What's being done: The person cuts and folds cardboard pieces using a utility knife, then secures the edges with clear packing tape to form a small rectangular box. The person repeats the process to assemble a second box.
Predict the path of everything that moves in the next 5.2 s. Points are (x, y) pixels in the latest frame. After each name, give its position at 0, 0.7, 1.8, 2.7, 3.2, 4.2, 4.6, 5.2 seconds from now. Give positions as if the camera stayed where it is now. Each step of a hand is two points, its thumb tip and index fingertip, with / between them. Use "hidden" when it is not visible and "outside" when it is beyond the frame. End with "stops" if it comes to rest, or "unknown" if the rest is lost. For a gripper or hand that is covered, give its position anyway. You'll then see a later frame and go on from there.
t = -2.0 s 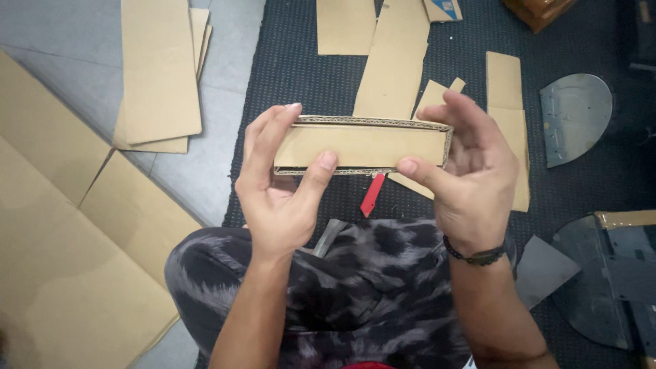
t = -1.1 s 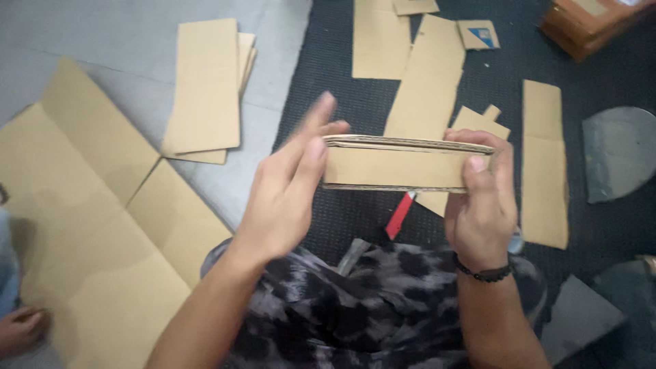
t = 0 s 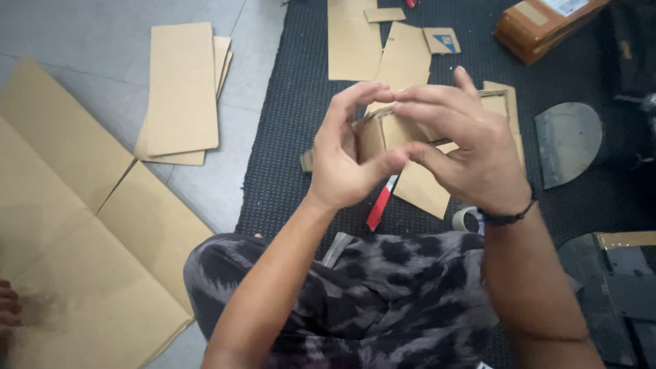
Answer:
long cardboard box: (410, 130) (421, 133) (404, 138) (409, 107) (381, 103) (418, 70) (420, 53) (381, 111)
clear packing tape roll: (467, 221) (467, 221) (467, 221) (467, 221) (467, 221) (495, 134) (505, 59) (453, 37)
left hand: (402, 150)/(377, 93) (397, 174)/(397, 149) (382, 170)/(393, 158) (383, 148)/(373, 110) (387, 122)/(353, 86) (414, 109)/(375, 75) (457, 137)/(411, 57) (423, 104)/(407, 75)
right hand: (396, 151)/(399, 109) (411, 161)/(422, 111) (401, 164)/(391, 132) (495, 96)/(474, 69) (465, 99)/(452, 89) (488, 149)/(499, 143) (466, 68)/(465, 53) outside

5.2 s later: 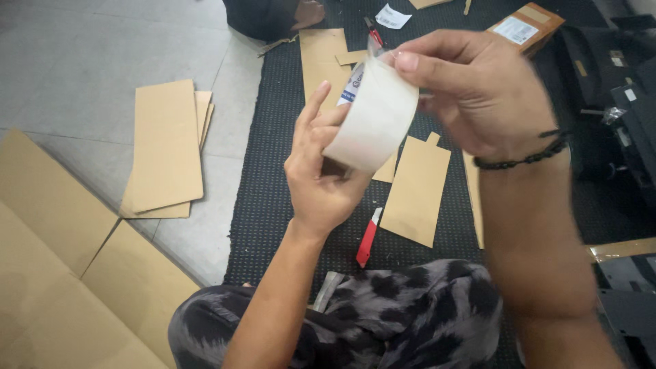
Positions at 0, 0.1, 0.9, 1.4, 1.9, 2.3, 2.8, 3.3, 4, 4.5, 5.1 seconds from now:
long cardboard box: (338, 164) (334, 165) (359, 146) (403, 82) (341, 179) (342, 177) (377, 113) (381, 130) (348, 117) (338, 113) (331, 124)
clear packing tape roll: (371, 115) (366, 111) (386, 76) (398, 120) (393, 119) (386, 114) (326, 189) (322, 223) (301, 209) (279, 241) (295, 233)
left hand: (378, 153)/(356, 131) (378, 151)/(356, 137) (395, 128)/(337, 62) (408, 182)/(323, 91) (394, 178)/(330, 101) (395, 166)/(346, 100) (349, 192)/(334, 146) (351, 237)/(334, 208) (330, 212)/(309, 189) (318, 203)/(324, 200) (306, 157)/(316, 176)
right hand: (412, 55)/(395, 54) (412, 51)/(400, 49) (427, 53)/(422, 58) (423, 63)/(408, 66) (403, 67)/(389, 73) (401, 68)/(375, 77) (463, 38)/(370, 75) (465, 42)/(383, 79) (338, 170)/(337, 124) (305, 163)/(313, 115) (349, 215)/(376, 207)

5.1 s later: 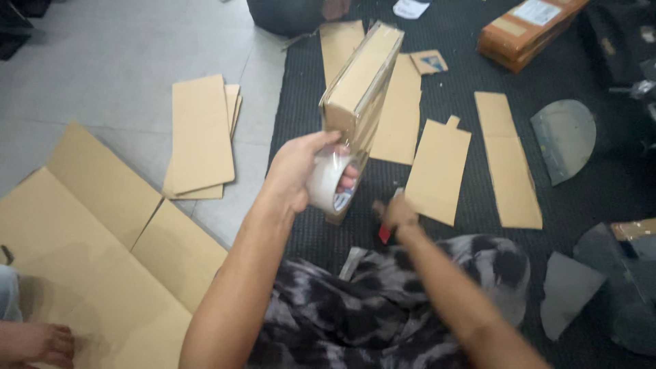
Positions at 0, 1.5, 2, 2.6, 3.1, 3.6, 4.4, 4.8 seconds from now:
long cardboard box: (359, 97) (396, 91) (382, 131) (370, 122) (370, 122) (375, 121) (367, 128) (362, 131)
clear packing tape roll: (333, 182) (314, 98) (311, 52) (351, 177) (347, 156) (336, 165) (340, 139) (337, 159)
large red utility knife: (388, 220) (441, 53) (484, 115) (406, 13) (364, 48) (343, 28) (327, 55) (317, 70)
left hand: (335, 131)/(344, 150) (425, 121)/(339, 68) (365, 135)/(332, 38) (328, 135)/(347, 131) (358, 153)/(342, 119) (346, 145)/(343, 127) (346, 119)/(345, 104) (344, 127)/(348, 127)
right hand: (371, 199)/(398, 191) (446, 66)/(426, 76) (491, 136)/(476, 130) (383, 32)/(389, 20) (358, 101)/(367, 86) (343, 64)/(358, 65) (335, 95)/(357, 60) (331, 104)/(357, 64)

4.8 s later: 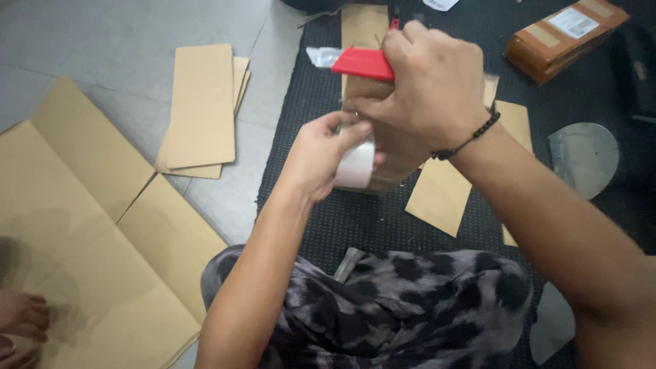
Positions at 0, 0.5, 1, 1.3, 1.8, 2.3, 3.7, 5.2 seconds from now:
long cardboard box: (395, 138) (403, 122) (403, 122) (403, 122) (403, 122) (403, 122) (399, 110) (401, 105)
clear packing tape roll: (354, 159) (364, 143) (357, 151) (349, 160) (393, 173) (382, 186) (392, 152) (385, 161)
large red utility knife: (355, 63) (468, 75) (428, 90) (440, 93) (441, 86) (463, 40) (412, 73) (401, 62)
left hand: (367, 126)/(370, 125) (361, 95)/(375, 109) (364, 116)/(372, 118) (354, 117)/(363, 132) (384, 142)/(401, 134) (402, 171)/(403, 150) (405, 129)/(406, 114) (400, 124)/(402, 126)
right hand: (357, 99)/(392, 57) (473, 109)/(462, 52) (442, 113)/(426, 87) (452, 110)/(428, 83) (415, 144)/(440, 95) (424, 82)/(446, 78) (390, 104)/(427, 66) (405, 110)/(431, 45)

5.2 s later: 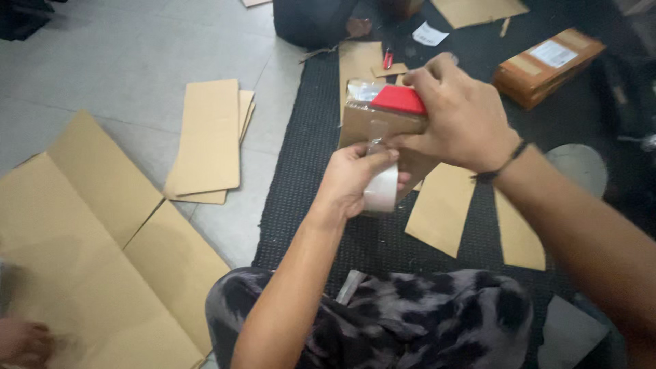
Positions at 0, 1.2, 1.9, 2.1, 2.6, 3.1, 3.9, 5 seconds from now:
long cardboard box: (390, 135) (401, 153) (405, 154) (405, 154) (403, 148) (386, 147) (400, 152) (400, 152)
clear packing tape roll: (380, 184) (385, 217) (411, 201) (402, 208) (406, 204) (395, 208) (396, 200) (431, 212)
large red utility knife: (390, 97) (493, 126) (464, 101) (482, 64) (423, 84) (410, 113) (496, 139) (514, 90)
left hand: (393, 151)/(395, 152) (398, 171)/(407, 189) (427, 204)/(420, 166) (420, 183)/(419, 182) (423, 179)/(422, 170) (419, 199)/(412, 170) (394, 156)/(411, 170) (449, 199)/(449, 186)
right hand: (395, 139)/(415, 83) (429, 170)/(447, 145) (435, 146)/(453, 131) (438, 115)/(457, 98) (420, 114)/(420, 113) (402, 149)/(442, 112) (518, 164)/(531, 138) (467, 137)/(481, 135)

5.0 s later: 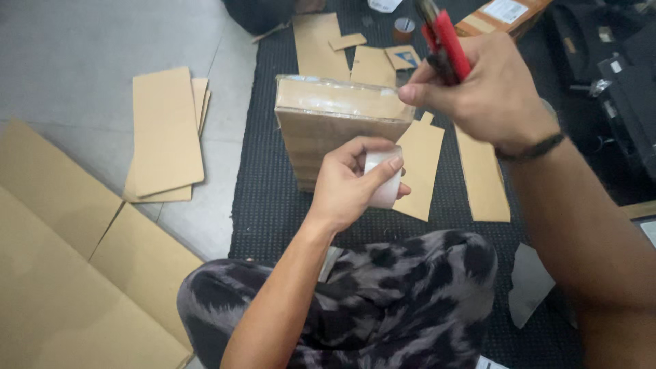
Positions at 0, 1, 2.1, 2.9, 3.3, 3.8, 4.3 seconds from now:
long cardboard box: (338, 123) (333, 107) (341, 157) (375, 110) (402, 128) (389, 160) (278, 185)
clear packing tape roll: (382, 176) (373, 167) (226, 170) (296, 121) (341, 146) (363, 177) (276, 200)
large red utility knife: (443, 41) (386, 71) (444, 153) (433, 85) (485, 127) (497, 149) (368, 206)
left hand: (397, 161)/(398, 148) (384, 138)/(385, 137) (217, 160)/(210, 145) (341, 145)/(314, 107) (400, 176)/(361, 131) (387, 200)/(387, 173) (298, 215)/(296, 191)
right hand: (405, 95)/(419, 92) (367, 119)/(396, 76) (394, 178)/(419, 153) (421, 88)/(410, 81) (491, 107)/(454, 108) (465, 168)/(464, 163) (353, 224)/(366, 207)

